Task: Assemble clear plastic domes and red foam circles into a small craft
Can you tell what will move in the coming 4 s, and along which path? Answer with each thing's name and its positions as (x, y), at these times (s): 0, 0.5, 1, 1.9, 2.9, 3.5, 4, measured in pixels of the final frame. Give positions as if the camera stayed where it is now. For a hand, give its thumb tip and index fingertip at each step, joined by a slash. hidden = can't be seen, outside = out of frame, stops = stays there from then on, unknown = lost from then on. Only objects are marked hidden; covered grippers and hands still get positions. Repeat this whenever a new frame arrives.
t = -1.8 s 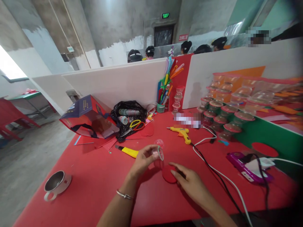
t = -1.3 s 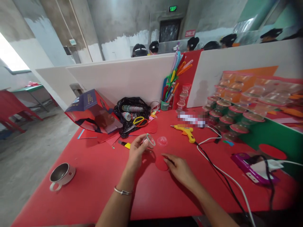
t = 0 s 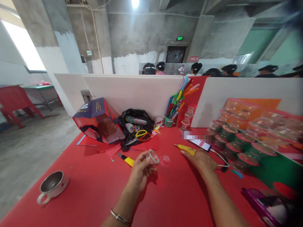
clear plastic cup with green rim: (152, 158) (153, 158) (156, 160) (162, 164) (164, 170) (163, 166) (162, 165)
left hand: (151, 158)/(150, 153) (151, 158)/(151, 154) (153, 159)/(153, 155) (163, 166)/(160, 158) (165, 167)/(163, 163) (162, 167)/(161, 160) (162, 167)/(159, 157)
right hand: (181, 149)/(194, 154) (187, 152)/(193, 156) (186, 151)/(192, 155) (166, 160)/(162, 158) (168, 161)/(163, 159) (190, 191)/(192, 199) (201, 217)/(194, 211)

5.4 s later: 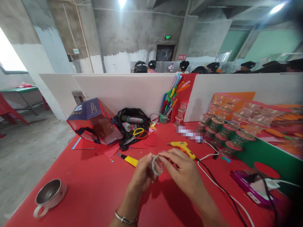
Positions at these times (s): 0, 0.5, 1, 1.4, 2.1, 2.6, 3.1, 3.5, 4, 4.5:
clear plastic cup with green rim: (157, 165) (156, 170) (156, 172) (157, 173) (159, 176) (161, 174) (161, 174) (163, 170) (166, 169) (166, 168)
left hand: (151, 154)/(159, 164) (152, 154)/(158, 169) (153, 156)/(160, 171) (154, 157)/(159, 172) (159, 159)/(163, 176) (158, 158)/(163, 175) (158, 158)/(163, 175) (159, 157)/(161, 172) (165, 162)/(165, 168) (164, 163)/(165, 167)
right hand: (162, 158)/(158, 156) (162, 162)/(163, 165) (163, 164)/(163, 166) (163, 165)/(165, 168) (166, 167)/(171, 173) (167, 165)/(170, 170) (169, 162)/(171, 170) (170, 163)/(166, 161) (172, 164)/(166, 161) (172, 163)/(166, 159)

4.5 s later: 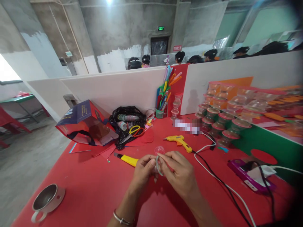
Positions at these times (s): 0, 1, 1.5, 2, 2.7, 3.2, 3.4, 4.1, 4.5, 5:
left hand: (155, 160)/(158, 163) (155, 160)/(159, 163) (161, 165)/(162, 165) (161, 167)/(165, 162) (155, 161)/(156, 153) (157, 163)/(158, 156) (161, 168)/(160, 157) (162, 169)/(160, 158) (164, 171)/(162, 159) (165, 171)/(162, 159)
right hand: (163, 159)/(156, 156) (165, 160)/(159, 157) (167, 162)/(163, 161) (167, 160)/(163, 162) (199, 187)/(207, 197) (176, 166)/(172, 165) (171, 162)/(165, 160) (172, 163)/(166, 165) stops

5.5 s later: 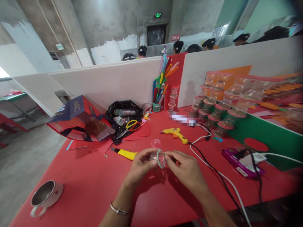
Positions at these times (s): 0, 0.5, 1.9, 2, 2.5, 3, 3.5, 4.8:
clear plastic cup with green rim: (159, 159) (159, 158) (158, 159) (158, 158) (155, 156) stops
right hand: (167, 156)/(164, 158) (168, 156)/(163, 157) (183, 167)/(179, 168) (177, 163)/(173, 169) (161, 157)/(156, 161) (158, 159)/(156, 166) (160, 160)/(157, 170) (162, 161)/(156, 164)

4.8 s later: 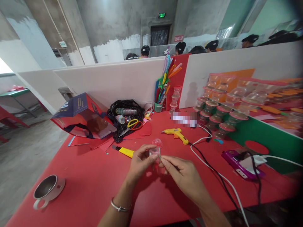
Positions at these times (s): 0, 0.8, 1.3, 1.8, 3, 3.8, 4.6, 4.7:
right hand: (164, 159)/(158, 162) (167, 161)/(163, 165) (165, 159)/(159, 163) (166, 157)/(161, 158) (161, 156)/(158, 160) (161, 155)/(160, 156) (163, 155)/(161, 155) (164, 155)/(162, 154)

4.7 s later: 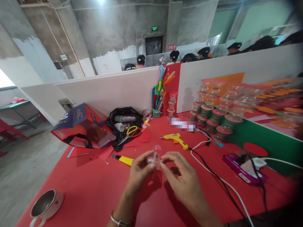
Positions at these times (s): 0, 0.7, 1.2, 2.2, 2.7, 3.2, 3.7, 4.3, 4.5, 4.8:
clear plastic cup with green rim: (153, 161) (156, 165) (156, 169) (156, 169) (155, 170) (154, 170) (154, 170) (153, 166) (154, 167) (156, 167)
left hand: (155, 165)/(154, 153) (153, 163)/(158, 156) (151, 162)/(158, 161) (151, 160)/(157, 170) (152, 156)/(157, 168) (150, 156)/(157, 168) (150, 157)/(157, 168) (149, 158)/(154, 162) (150, 158)/(156, 162) (151, 161)/(156, 159)
right hand: (163, 162)/(161, 162) (160, 165)/(156, 169) (162, 163)/(154, 157) (162, 162)/(157, 161) (162, 163)/(159, 166) (161, 163)/(160, 167) (161, 163)/(159, 167) (166, 167)/(164, 170) (163, 168)/(161, 170) (162, 163)/(162, 164)

